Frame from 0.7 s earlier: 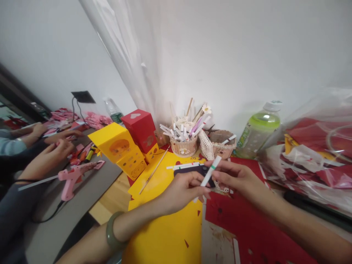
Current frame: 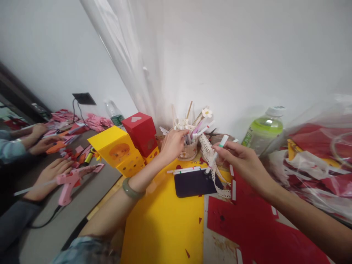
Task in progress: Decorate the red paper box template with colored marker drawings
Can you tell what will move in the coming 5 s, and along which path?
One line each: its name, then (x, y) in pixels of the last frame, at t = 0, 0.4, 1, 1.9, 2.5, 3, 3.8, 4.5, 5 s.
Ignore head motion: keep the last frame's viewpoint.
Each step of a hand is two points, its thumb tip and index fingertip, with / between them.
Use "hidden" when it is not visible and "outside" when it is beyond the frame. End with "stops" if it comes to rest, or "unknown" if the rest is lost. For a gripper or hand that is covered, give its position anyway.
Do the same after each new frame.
white marker with teal band: (221, 145) (216, 146) (214, 156) (209, 168) stops
white marker with green tip: (205, 129) (203, 130) (195, 126) hidden hidden outside outside outside outside
small white marker cap: hidden hidden hidden (294, 237) (271, 237) (259, 238) (259, 245) stops
left hand: (182, 138)/(190, 132) (194, 135)/(193, 134) (181, 111)/(179, 107) (306, 245)/(301, 241) (280, 254)/outside (253, 243)/(280, 252) outside outside outside
right hand: (214, 146)/(215, 154) (213, 145)/(210, 146) (215, 153)/(212, 152) outside unknown

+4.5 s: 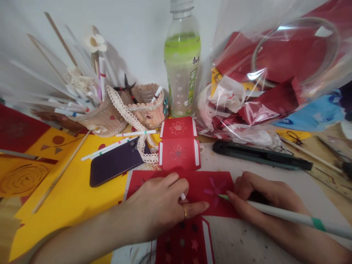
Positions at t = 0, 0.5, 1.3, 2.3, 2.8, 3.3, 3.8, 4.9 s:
white marker with green tip: (289, 216) (294, 216) (295, 214) (294, 216) (309, 208) (294, 205) (281, 209) (289, 193)
small white marker cap: (183, 197) (182, 196) (182, 195) (181, 195) (181, 195) (177, 188) (180, 189) hidden
left hand: (187, 211)/(208, 203) (188, 212)/(209, 203) (182, 205)/(209, 203) (183, 205)/(208, 202) (180, 203)/(209, 202) (183, 193)/(196, 184) (183, 189)/(194, 183) (183, 186)/(203, 180)
right hand: (228, 191)/(246, 212) (228, 190)/(248, 209) (230, 189)/(244, 204) (227, 191)/(245, 206) (235, 183)/(256, 201) (235, 183)/(252, 194) (233, 192)/(253, 206) (245, 170)/(249, 191)

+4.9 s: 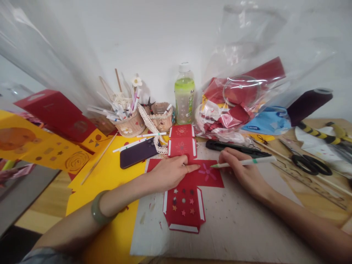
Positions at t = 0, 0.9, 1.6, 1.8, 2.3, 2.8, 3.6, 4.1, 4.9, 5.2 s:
white marker with green tip: (244, 162) (237, 169) (237, 170) (238, 170) (240, 169) (238, 169) (238, 170) (248, 167) (233, 176) (232, 177)
left hand: (185, 169)/(199, 167) (185, 170)/(199, 167) (185, 169)/(199, 167) (186, 169)/(199, 167) (184, 170)/(199, 167) (184, 170)/(198, 167) (181, 171)/(200, 167) (181, 171)/(200, 166) (181, 168)/(196, 173) (181, 168)/(196, 173)
right hand: (221, 151)/(225, 166) (213, 163)/(222, 169) (213, 163)/(222, 169) (214, 164)/(223, 170) (214, 164)/(224, 170) (214, 163)/(223, 169) (214, 163)/(223, 169) (217, 158)/(229, 167) (208, 170)/(217, 177) (207, 171)/(216, 178)

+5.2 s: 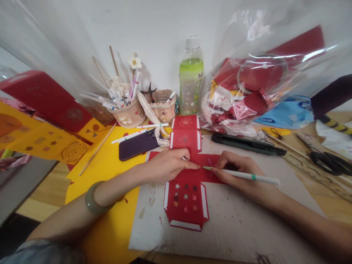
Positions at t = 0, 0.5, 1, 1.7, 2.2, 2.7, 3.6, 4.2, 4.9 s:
white marker with green tip: (242, 175) (245, 173) (244, 174) (246, 174) (249, 174) (251, 173) (279, 166) (266, 171) (262, 172)
right hand: (213, 167)/(223, 175) (214, 166)/(225, 173) (214, 167)/(225, 174) (216, 167)/(227, 174) (216, 166)/(226, 173) (219, 166)/(229, 173) (231, 156)/(244, 162) (230, 161)/(240, 168) (229, 162)/(240, 171)

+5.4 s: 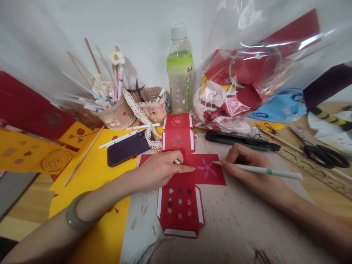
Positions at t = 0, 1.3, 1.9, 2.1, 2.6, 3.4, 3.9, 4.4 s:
white marker with green tip: (257, 170) (260, 171) (258, 174) (262, 173) (263, 177) stops
right hand: (223, 160)/(234, 169) (224, 162)/(235, 170) (221, 164)/(232, 172) (223, 162)/(235, 169) (223, 168)/(236, 176) (222, 171)/(237, 178) (222, 171)/(238, 178) (223, 168)/(236, 176)

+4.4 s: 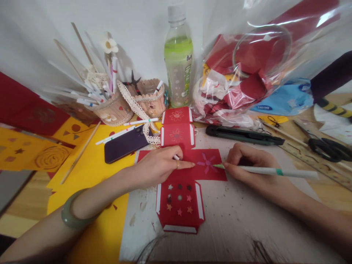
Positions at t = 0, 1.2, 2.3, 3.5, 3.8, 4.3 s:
white marker with green tip: (266, 171) (274, 170) (255, 179) (259, 178) stops
right hand: (225, 163)/(238, 171) (227, 162)/(246, 170) (214, 170)/(228, 179) (217, 169)/(233, 179) (216, 168)/(231, 178) (217, 166)/(232, 176)

